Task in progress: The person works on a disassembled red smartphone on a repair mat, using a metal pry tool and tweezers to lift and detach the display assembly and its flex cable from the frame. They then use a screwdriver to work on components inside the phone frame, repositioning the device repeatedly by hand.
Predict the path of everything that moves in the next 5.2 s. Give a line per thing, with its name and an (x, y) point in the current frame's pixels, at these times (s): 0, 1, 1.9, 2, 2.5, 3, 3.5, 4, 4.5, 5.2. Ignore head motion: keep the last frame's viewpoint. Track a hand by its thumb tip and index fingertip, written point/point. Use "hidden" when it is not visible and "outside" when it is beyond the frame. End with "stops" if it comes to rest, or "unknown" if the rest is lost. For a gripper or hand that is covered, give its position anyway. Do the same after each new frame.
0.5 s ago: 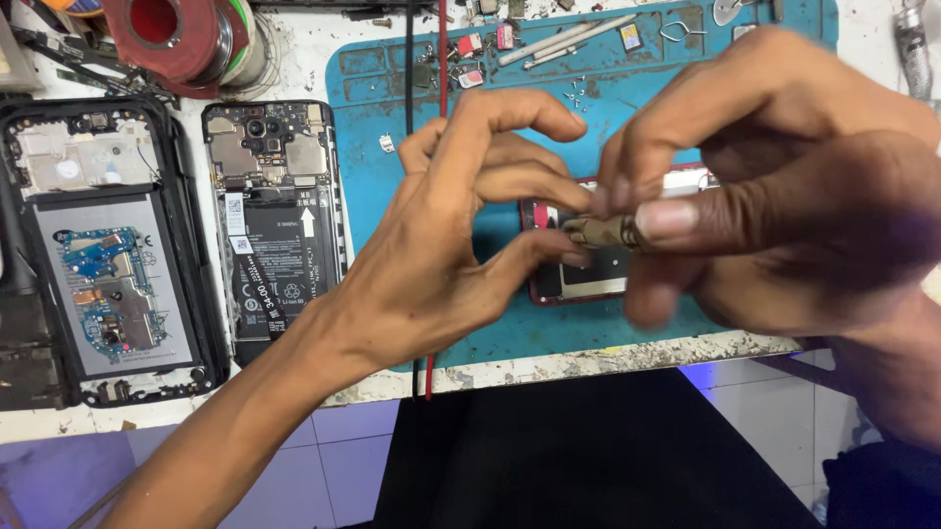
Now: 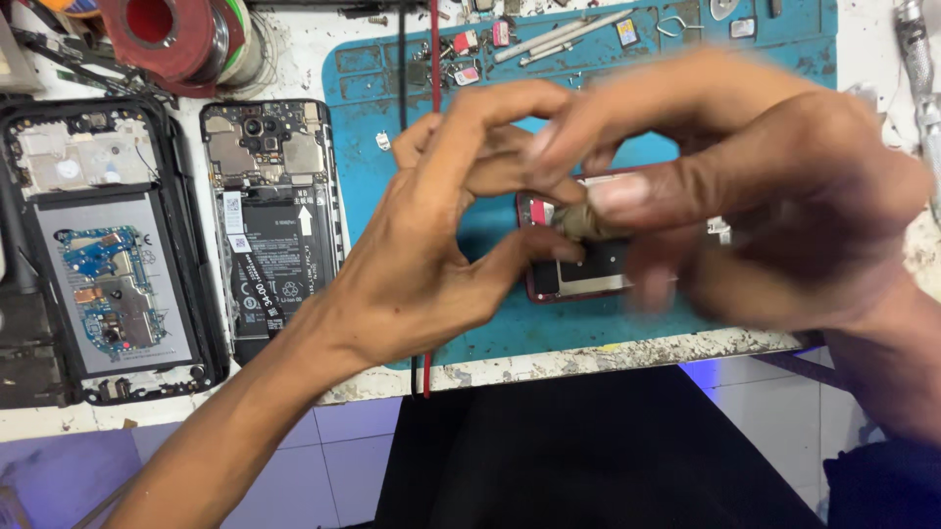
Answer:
cream-handled screwdriver: (585, 222) (625, 212) (618, 157) (640, 141) (811, 61) (838, 10) (650, 95) (592, 113) (570, 213) (575, 216)
small black cover plate: hidden hidden (556, 223) (556, 217) (651, 146) (729, 114) (575, 195) hidden hidden hidden
left hand: (575, 263)/(584, 114) (551, 282)/(556, 102) (548, 265)/(558, 104) (551, 261)/(561, 111) (556, 189)/(577, 108) (605, 124)/(641, 59) (550, 298)/(554, 128) (525, 294)/(514, 128) (548, 237)/(546, 124) (569, 257)/(543, 81)
right hand: (653, 223)/(616, 183) (666, 208)/(638, 201) (610, 193)/(652, 58) (624, 177)/(696, 24) (789, 107)/(850, 25) (818, 65)/(877, 13) (639, 139)/outside (554, 171)/(542, 105) (609, 190)/(582, 201) (615, 188)/(599, 158)

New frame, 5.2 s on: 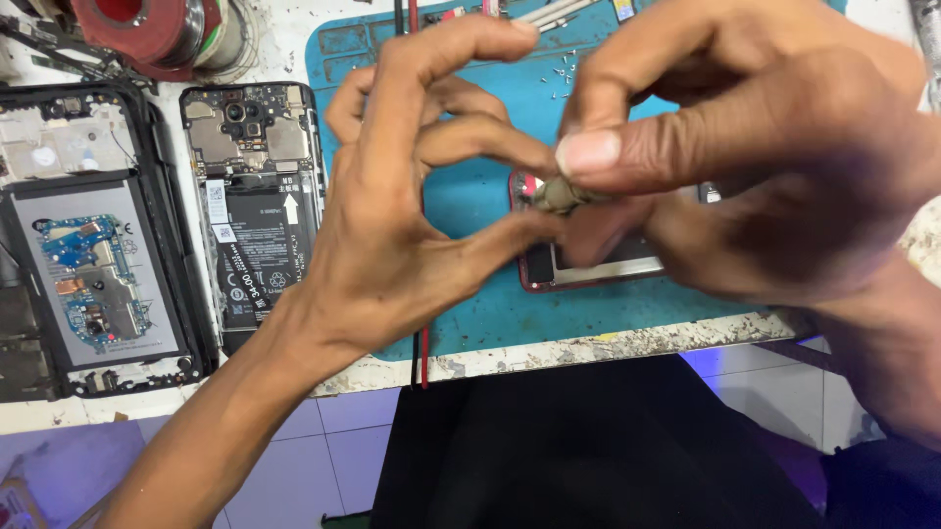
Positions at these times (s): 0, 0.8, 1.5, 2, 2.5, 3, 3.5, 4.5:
cream-handled screwdriver: (560, 195) (553, 173) (574, 171) (563, 141) (674, 43) outside (717, 7) (566, 149)
small black cover plate: hidden hidden hidden hidden (569, 157) (719, 102) (618, 161) hidden
left hand: (558, 241)/(523, 48) (548, 249)/(482, 10) (536, 271)/(527, 39) (542, 253)/(531, 30) (535, 207)/(543, 45) (579, 111)/(627, 15) (563, 179)/(584, 50) (543, 245)/(523, 78)
right hand: (603, 165)/(584, 132) (582, 153)/(573, 129) (592, 156)/(608, 84) (579, 186)/(582, 47) (659, 80)/outside (784, 25)/outside (697, 73)/outside (601, 132)/(588, 73)

